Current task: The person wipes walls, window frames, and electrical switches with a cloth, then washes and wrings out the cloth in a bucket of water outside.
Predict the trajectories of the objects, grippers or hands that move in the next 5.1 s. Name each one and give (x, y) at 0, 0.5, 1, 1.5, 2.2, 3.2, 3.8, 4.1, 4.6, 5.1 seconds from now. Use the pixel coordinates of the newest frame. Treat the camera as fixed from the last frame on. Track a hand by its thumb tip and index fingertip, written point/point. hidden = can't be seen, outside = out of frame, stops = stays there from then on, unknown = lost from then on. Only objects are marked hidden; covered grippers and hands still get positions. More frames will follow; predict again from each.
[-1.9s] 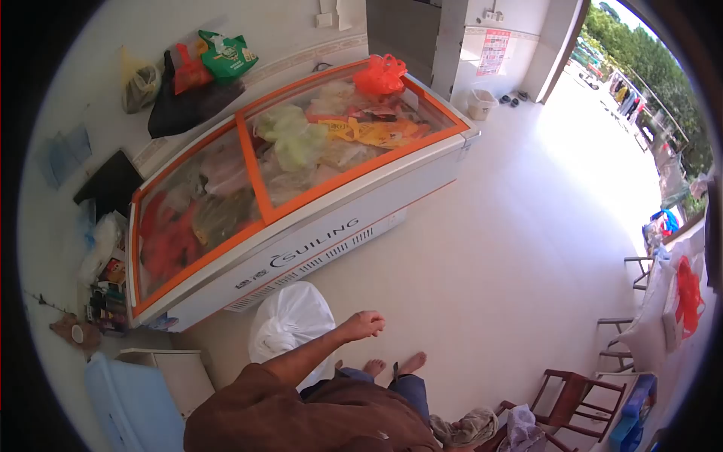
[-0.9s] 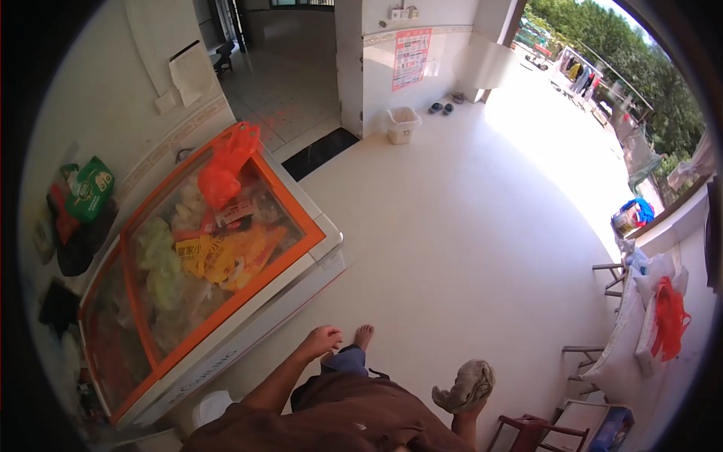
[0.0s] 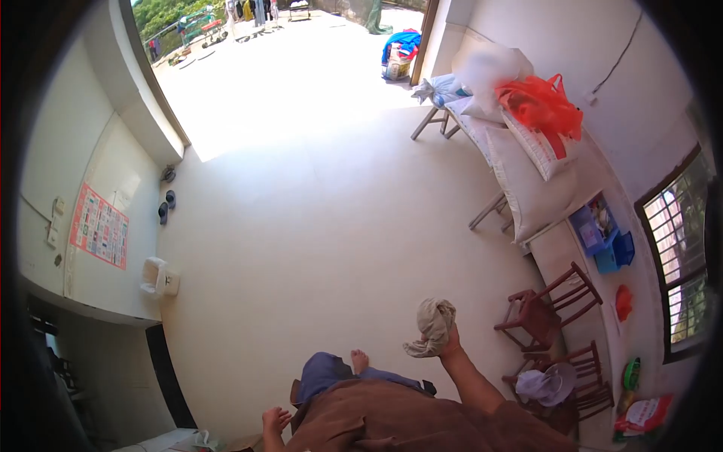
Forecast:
grey cleaning cloth: (434, 327) (421, 247) (428, 166) (424, 86) (423, 40) (449, 16) (452, 26) (466, 19) (449, 20) (457, 31)
left hand: (277, 405)/(280, 405) (260, 281)/(261, 285) (300, 146)/(300, 152) (298, 136)/(297, 142) (420, 38)/(427, 46) (446, 20)/(450, 17) (449, 25)/(451, 23) (446, 20)/(446, 17) (432, 27)/(430, 25) (453, 29)/(453, 33)
right hand: (444, 315)/(429, 309) (434, 240)/(424, 229) (440, 165)/(432, 157) (436, 86)/(430, 81) (418, 40)/(426, 36) (456, 47)/(456, 48) (454, 26)/(453, 30) (467, 18)/(469, 19) (445, 20)/(446, 19) (462, 31)/(461, 33)

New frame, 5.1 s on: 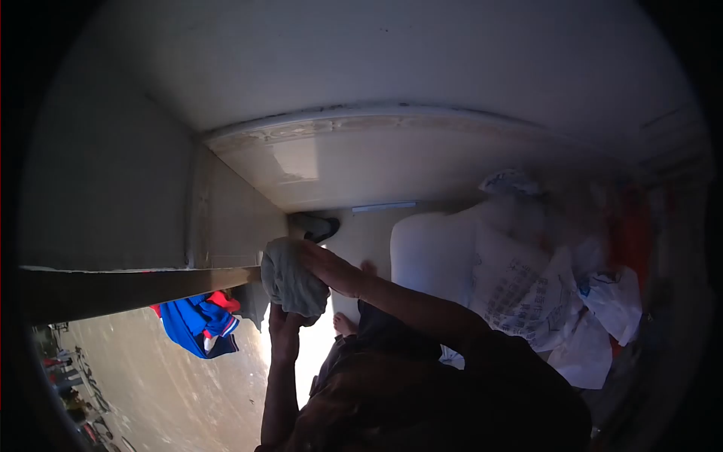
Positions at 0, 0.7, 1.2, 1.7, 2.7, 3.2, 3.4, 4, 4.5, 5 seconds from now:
grey cleaning cloth: (294, 277) (579, 150) (595, 150) (566, 130) (569, 139) (554, 144) (583, 145) (571, 145) (557, 145) (564, 134)
left hand: (293, 304)/(286, 285) (502, 16)/outside (490, 16)/outside (504, 13)/outside (481, 0)/outside outside outside (494, 3)/outside outside outside
right hand: (299, 256)/(290, 245) (597, 155)/(597, 149) (598, 145)/(601, 145) (560, 132)/(561, 130) (572, 138)/(576, 136) (574, 139)/(572, 134) (600, 147)/(601, 144) (568, 139)/(565, 137) (574, 138)/(570, 130) (556, 136)/(556, 131)

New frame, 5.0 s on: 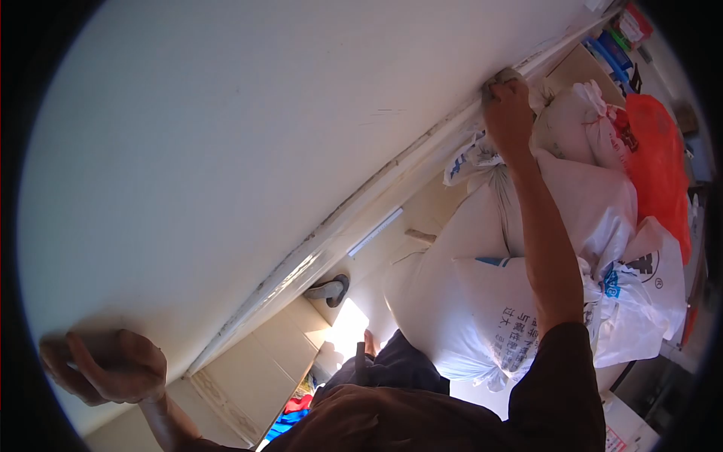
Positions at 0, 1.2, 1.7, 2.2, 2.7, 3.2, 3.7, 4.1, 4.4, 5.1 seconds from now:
grey cleaning cloth: (505, 86) hidden hidden (540, 57) (385, 186) (222, 358) (260, 311) (210, 381) (238, 403) (215, 363)

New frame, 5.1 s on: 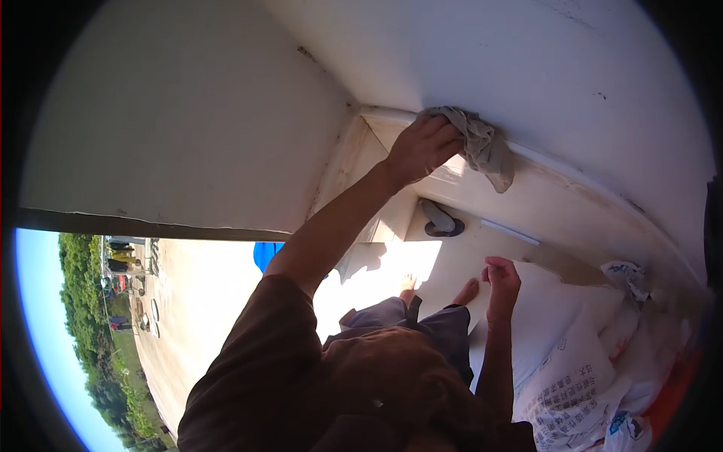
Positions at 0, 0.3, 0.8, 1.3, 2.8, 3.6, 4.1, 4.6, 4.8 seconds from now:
grey cleaning cloth: (477, 142) (375, 120) (320, 236) (333, 248) (262, 1) (265, 329) (217, 289) (175, 246) (161, 230)
left hand: (452, 150)/(459, 145) (360, 134)/(364, 121) (317, 264)/(317, 256) (314, 250)/(320, 236) (311, 338)/(311, 333) (260, 337)/(261, 314) unknown
right hand: (492, 267)/(490, 261) (467, 260)/(462, 256) (465, 267)/(460, 265) (434, 285)/(429, 286) (258, 44)/(242, 25) (279, 350)/(271, 334) unknown

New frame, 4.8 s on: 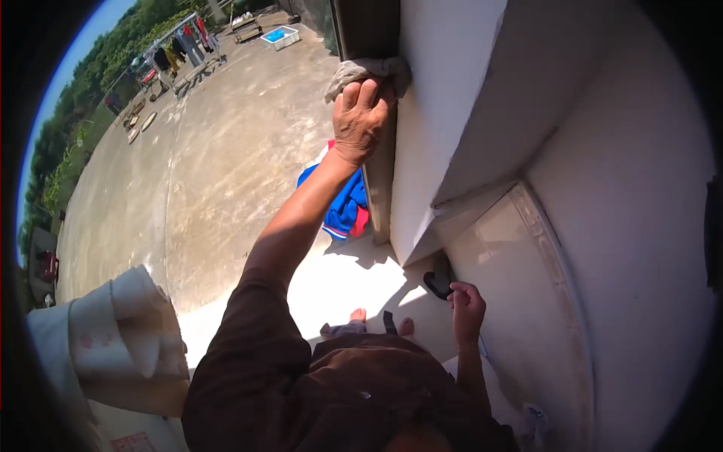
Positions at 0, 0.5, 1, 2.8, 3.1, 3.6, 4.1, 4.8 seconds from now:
grey cleaning cloth: (368, 77) (384, 202) (376, 263) hidden hidden hidden hidden (366, 311)
left hand: (384, 105)/(383, 98) (388, 204)/(391, 193) (371, 243)/(381, 244) unknown
right hand: (458, 291)/(454, 287) (446, 333)/(442, 330) (396, 262)/(398, 243) unknown

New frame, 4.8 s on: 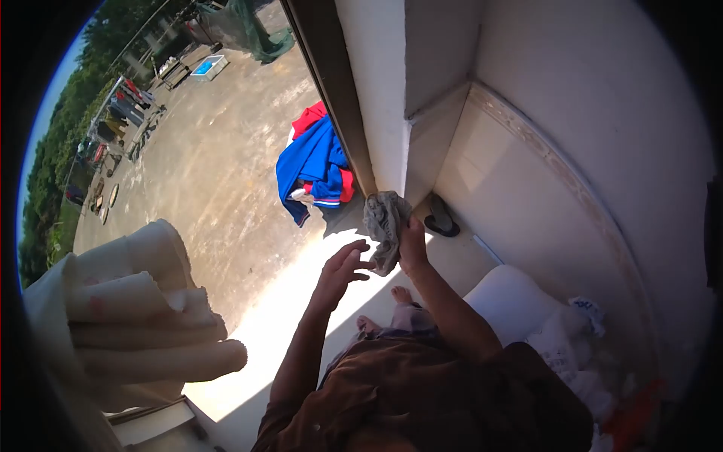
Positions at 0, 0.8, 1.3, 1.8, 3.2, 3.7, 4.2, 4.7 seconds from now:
grey cleaning cloth: (385, 228) (383, 215) (476, 82) (429, 191) (402, 303) (314, 365) (248, 402) (208, 448)
left hand: (355, 251)/(365, 246) (332, 255)/(335, 250) (376, 238)/(379, 232) (347, 249)/(345, 250) (401, 283)/(413, 295) (312, 349)/(330, 352) (241, 407)/(237, 394) outside/(205, 447)
right hand: (394, 211)/(390, 200) (402, 194)/(404, 190) (468, 99)/(477, 90) (431, 188)/(437, 186) (418, 315)/(419, 312) (365, 388)/(360, 382) (256, 398)/(255, 394) (204, 442)/(205, 444)

